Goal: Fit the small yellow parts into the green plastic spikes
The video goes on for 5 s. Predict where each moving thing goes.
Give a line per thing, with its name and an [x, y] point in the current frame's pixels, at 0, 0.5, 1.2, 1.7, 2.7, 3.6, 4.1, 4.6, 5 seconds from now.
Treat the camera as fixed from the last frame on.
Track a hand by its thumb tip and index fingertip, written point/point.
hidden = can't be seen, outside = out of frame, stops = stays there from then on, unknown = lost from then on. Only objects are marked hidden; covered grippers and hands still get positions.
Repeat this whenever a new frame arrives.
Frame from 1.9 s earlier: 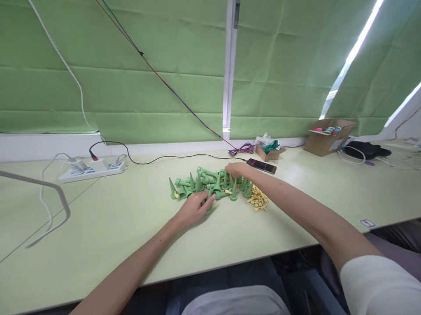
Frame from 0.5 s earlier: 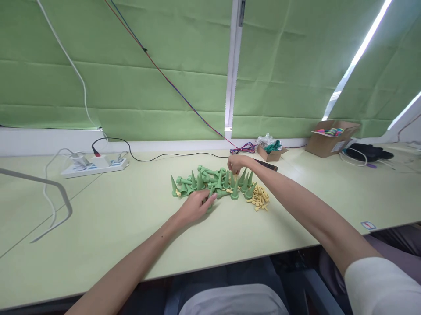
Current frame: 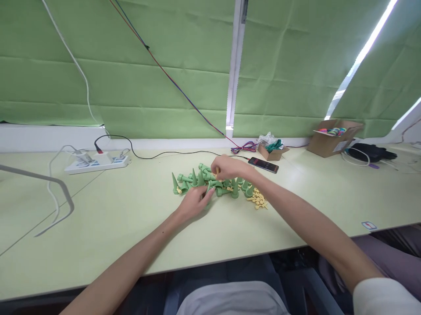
green plastic spike: hidden [206, 205] [203, 198] [202, 197] [209, 206] [210, 199] [209, 195] stops
small yellow plastic part: [218, 171] [211, 184] [211, 204] [212, 199] [218, 200] [217, 196] stops
left hand: [214, 190]/[204, 201] [209, 186]/[206, 200] [205, 182]/[199, 197] [203, 181]/[193, 195] [215, 193]/[202, 202] [212, 188]/[204, 198] [209, 183]/[210, 190] unknown
right hand: [220, 178]/[217, 177] [212, 186]/[209, 188] [212, 204]/[212, 201] [215, 202]/[215, 202] [220, 200]/[216, 199] [218, 191]/[218, 194] [218, 192]/[217, 196] [221, 188]/[219, 193] [220, 188]/[218, 193]

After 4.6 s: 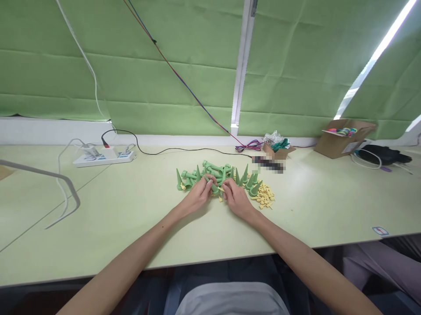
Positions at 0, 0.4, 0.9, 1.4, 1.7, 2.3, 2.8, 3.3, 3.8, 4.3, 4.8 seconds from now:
green plastic spike: [214, 191] [215, 191] [216, 191] [216, 191] [215, 190] [216, 190] [219, 183] [219, 192] [220, 197] [220, 195] [222, 190]
right hand: [225, 185]/[223, 190] [225, 186]/[222, 190] [224, 186]/[223, 191] [221, 186]/[223, 191] [221, 185]/[223, 190] [220, 186]/[225, 197] [226, 180]/[228, 191] [225, 184]/[227, 193] [225, 184]/[228, 194] [224, 185]/[229, 195] [225, 184]/[232, 194]

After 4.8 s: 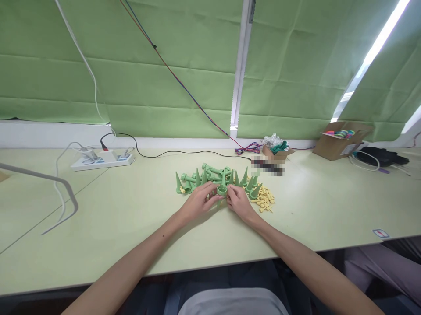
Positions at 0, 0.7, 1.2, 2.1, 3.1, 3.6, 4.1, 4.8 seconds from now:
left hand: [221, 196]/[223, 191] [215, 183]/[215, 202] [218, 188]/[212, 204] [220, 195]/[219, 198] [220, 188]/[215, 202] [223, 197]/[215, 199] [224, 199]/[219, 192] [222, 191]/[215, 185]

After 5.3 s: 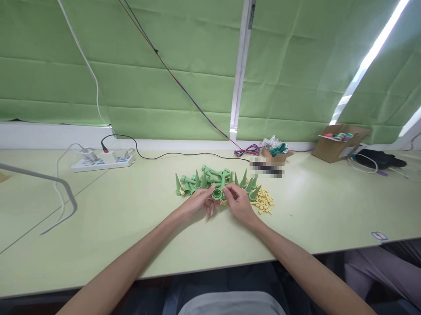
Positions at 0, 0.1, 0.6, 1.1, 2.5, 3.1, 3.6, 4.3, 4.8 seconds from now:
left hand: [217, 185]/[218, 203] [217, 185]/[218, 202] [219, 193]/[216, 203] [220, 197]/[216, 202] [222, 197]/[212, 205] [222, 200]/[212, 205] [220, 191]/[216, 199] [220, 191]/[217, 202] [220, 195]/[215, 203]
right hand: [224, 189]/[223, 196] [224, 190]/[223, 196] [223, 189]/[228, 201] [224, 189]/[230, 201] [225, 188]/[229, 202] [225, 190]/[232, 205] [228, 186]/[229, 199] [222, 192]/[227, 203] [223, 192]/[228, 205]

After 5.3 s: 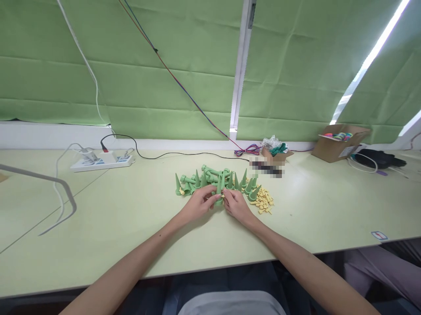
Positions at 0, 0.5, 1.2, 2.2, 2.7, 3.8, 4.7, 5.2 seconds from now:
left hand: [220, 195]/[213, 202] [216, 185]/[211, 202] [220, 191]/[216, 207] [223, 199]/[221, 194] [219, 194]/[220, 186] [220, 194]/[217, 204] [222, 200]/[217, 207] [220, 189]/[217, 199]

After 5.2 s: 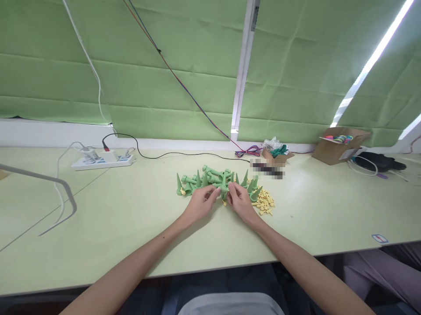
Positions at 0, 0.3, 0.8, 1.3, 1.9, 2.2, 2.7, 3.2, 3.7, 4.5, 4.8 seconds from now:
green plastic spike: [224, 190] [223, 194] [223, 199] [225, 203] [224, 198] [223, 191] [221, 192] [223, 194] [222, 194] [222, 193] [222, 189]
left hand: [221, 190]/[218, 199] [222, 188]/[221, 205] [222, 191]/[219, 206] [225, 198]/[215, 205] [224, 200]/[223, 198] [222, 195]/[222, 188] [219, 184]/[223, 206] [221, 190]/[222, 207] [225, 200]/[218, 207] [221, 197]/[226, 195] [220, 189]/[218, 193]

